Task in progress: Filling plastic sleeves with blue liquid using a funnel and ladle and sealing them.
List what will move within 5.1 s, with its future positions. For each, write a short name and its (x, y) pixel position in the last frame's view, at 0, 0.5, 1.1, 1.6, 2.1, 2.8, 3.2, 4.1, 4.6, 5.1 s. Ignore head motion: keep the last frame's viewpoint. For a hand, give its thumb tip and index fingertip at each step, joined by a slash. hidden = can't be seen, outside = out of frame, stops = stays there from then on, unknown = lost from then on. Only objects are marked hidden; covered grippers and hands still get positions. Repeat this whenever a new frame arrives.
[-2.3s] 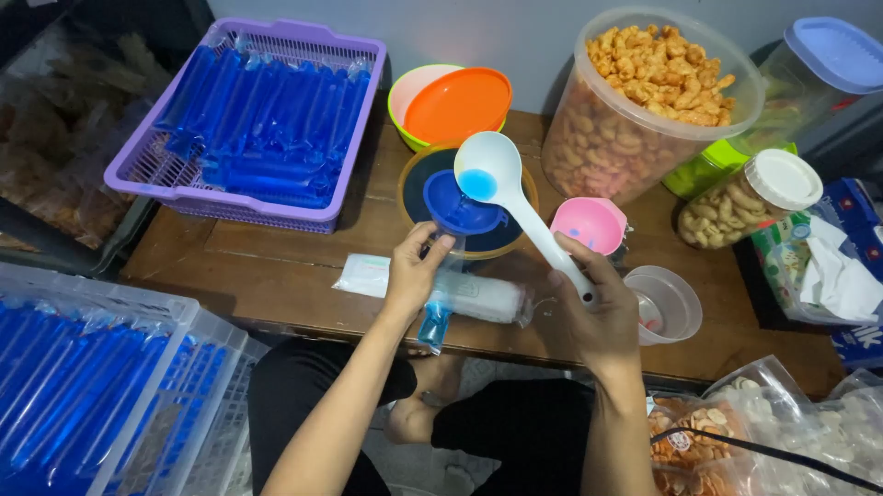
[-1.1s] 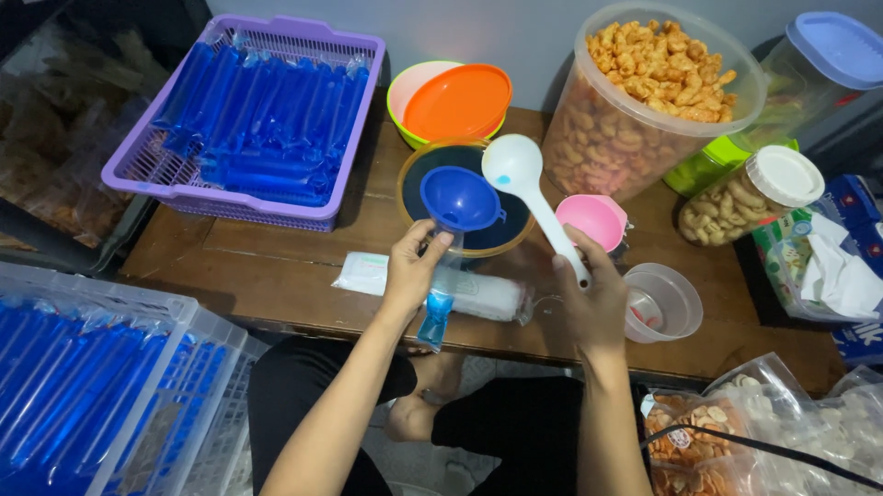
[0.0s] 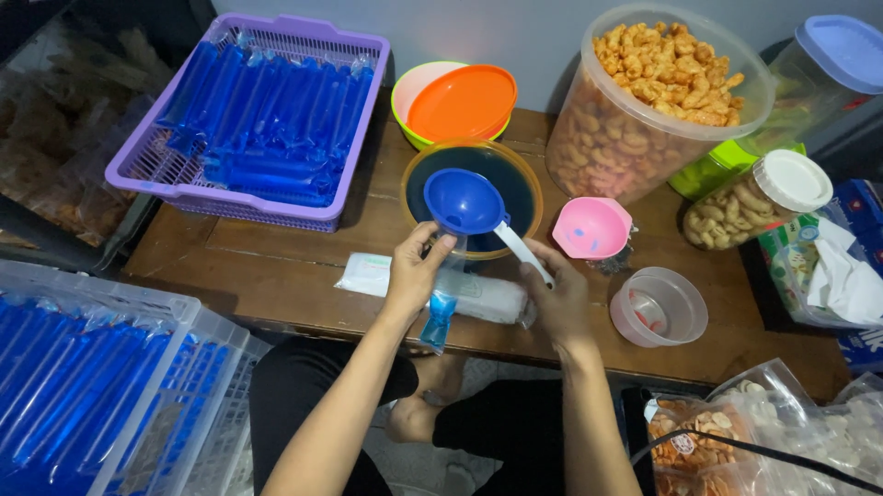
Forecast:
white plastic ladle: (508, 236) (526, 194) (534, 190) (535, 187) (537, 181) (533, 178) (544, 183) (494, 217) (539, 177) (548, 165)
blue plastic funnel: (464, 204) (464, 205) (453, 202) (463, 189) (466, 181) (463, 179) (455, 181) (448, 183) (458, 181) (466, 181)
clear plastic sleeve with blue liquid: (443, 298) (443, 297) (443, 296) (440, 288) (443, 277) stops
right hand: (520, 263)/(526, 239) (559, 253)/(568, 224) (572, 258)/(582, 229) (573, 258)/(586, 227) (575, 262)/(587, 225) (574, 262)/(582, 225) (571, 251)/(584, 220) (521, 259)/(524, 239) (576, 243)/(585, 213) (591, 242)/(604, 203)

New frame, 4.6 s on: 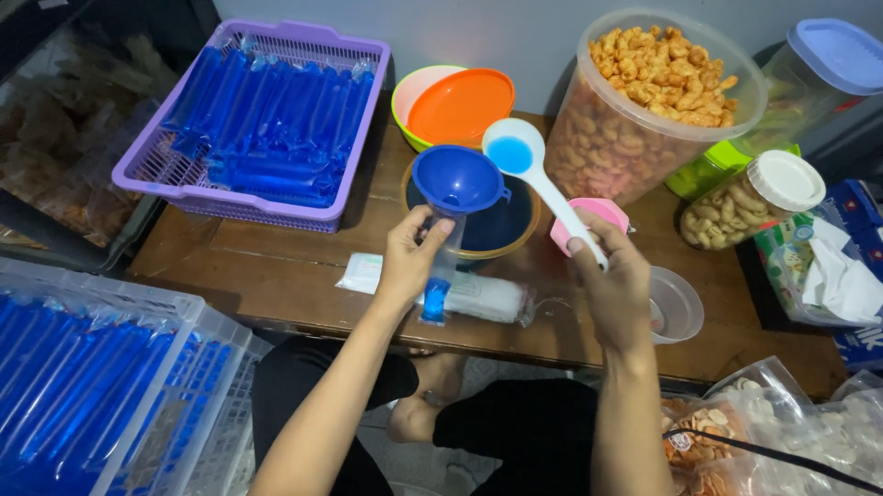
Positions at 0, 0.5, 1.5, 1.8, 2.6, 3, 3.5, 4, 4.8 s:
white plastic ladle: (537, 178) (544, 165) (533, 172) (531, 171) (533, 199) (513, 216) (492, 220) (523, 193) (540, 168)
right hand: (573, 242)/(582, 212) (587, 240)/(599, 203) (575, 250)/(586, 212) (573, 252)/(587, 217) (553, 253)/(565, 224) (529, 261)/(535, 237) (516, 260)/(520, 241) (557, 245)/(562, 220) (588, 238)/(598, 201)

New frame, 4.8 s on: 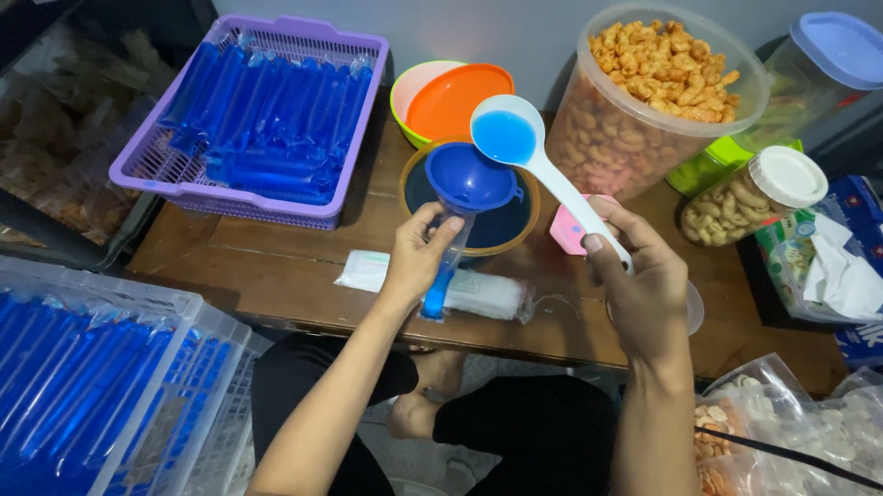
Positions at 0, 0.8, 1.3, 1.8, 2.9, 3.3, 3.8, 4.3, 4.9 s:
white plastic ladle: (538, 165) (536, 170) (535, 173) (533, 175) (528, 174) (530, 173) (529, 173) (535, 173) (531, 212)
right hand: (587, 236)/(597, 198) (583, 246)/(594, 207) (584, 249)/(594, 214) (583, 253)/(590, 216) (581, 254)/(588, 218) (581, 255)/(590, 219) (578, 255)/(588, 219) (583, 252)/(595, 220) (554, 268)/(561, 240)

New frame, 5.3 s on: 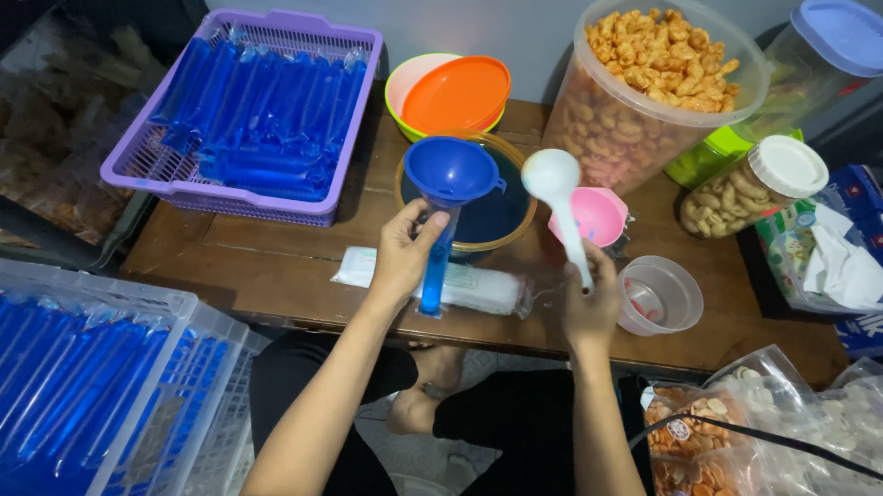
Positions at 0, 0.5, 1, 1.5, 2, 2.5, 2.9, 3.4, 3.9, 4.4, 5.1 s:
white plastic ladle: (560, 205) (582, 236) stops
blue plastic funnel: (451, 172) (449, 172) (448, 175) (449, 179) (522, 158) (603, 206) stops
left hand: (444, 213)/(446, 201) (446, 212)/(454, 201) (445, 213)/(453, 203) (449, 218)/(457, 208) (451, 218)/(459, 209) (446, 223)/(456, 216) stops
right hand: (572, 264)/(586, 241) (579, 274)/(596, 262) (568, 267)/(607, 243) (492, 208)/(483, 186) (572, 189)/(560, 176) (624, 228)/(626, 224) (645, 243)/(647, 236) (618, 293)/(622, 286) (642, 285)/(643, 282) (655, 279)/(653, 276) (651, 275)/(652, 271)

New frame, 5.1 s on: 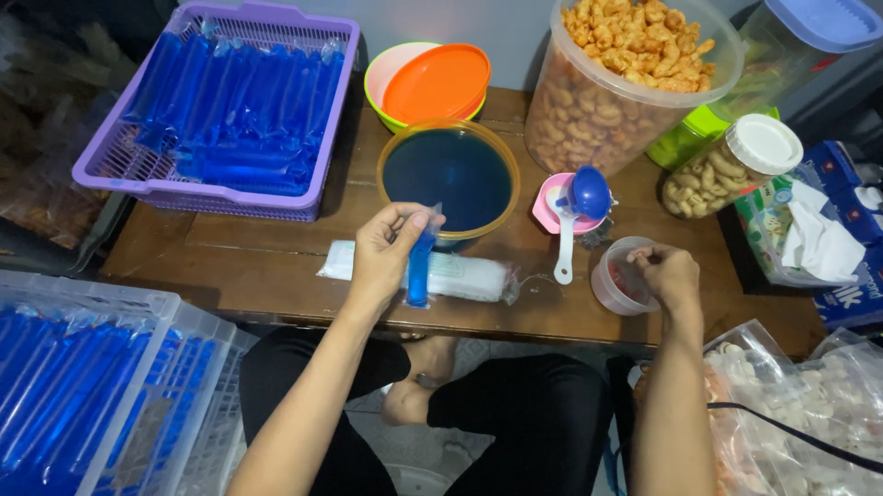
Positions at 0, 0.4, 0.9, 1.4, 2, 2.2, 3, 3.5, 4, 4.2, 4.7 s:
clear plastic sleeve with blue liquid: (419, 256) (424, 257) (433, 262) (428, 266) (425, 273) (425, 270) (423, 276) stops
left hand: (425, 212)/(434, 208) (432, 213)/(438, 211) (451, 223)/(456, 216) (431, 246)/(426, 228) (442, 247)/(445, 234) (438, 244)/(437, 237) (438, 250)/(441, 240) (439, 257)/(445, 256) (435, 258)/(445, 260) (437, 258)/(445, 258) (434, 255)/(444, 253)
right hand: (637, 257)/(637, 254) (607, 233)/(606, 223) (474, 255)/(469, 221) (454, 246)/(452, 235) (438, 247)/(434, 233) (440, 250)/(437, 228) (439, 248)/(434, 225) (450, 242)/(450, 224) (446, 247)/(440, 238) stops

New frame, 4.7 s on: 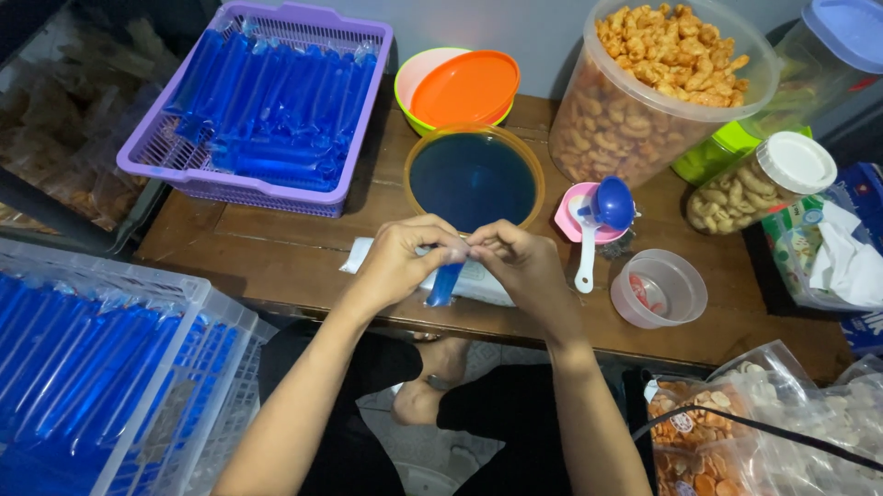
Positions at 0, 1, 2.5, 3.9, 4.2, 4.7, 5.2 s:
clear plastic sleeve with blue liquid: (446, 278) (519, 299) (490, 254) (442, 287) (445, 278) (447, 269) (444, 270)
left hand: (458, 254)/(469, 252) (530, 267)/(525, 277) (495, 238)/(494, 244) (458, 248)/(462, 248) (456, 242)/(465, 238) (458, 238)/(457, 229) (447, 236)/(446, 228)
right hand: (471, 248)/(466, 239) (470, 273)/(466, 273) (516, 259)/(510, 257) (468, 254)/(468, 244) (460, 254)/(467, 230) (460, 245)/(460, 228) (456, 245)/(457, 237)

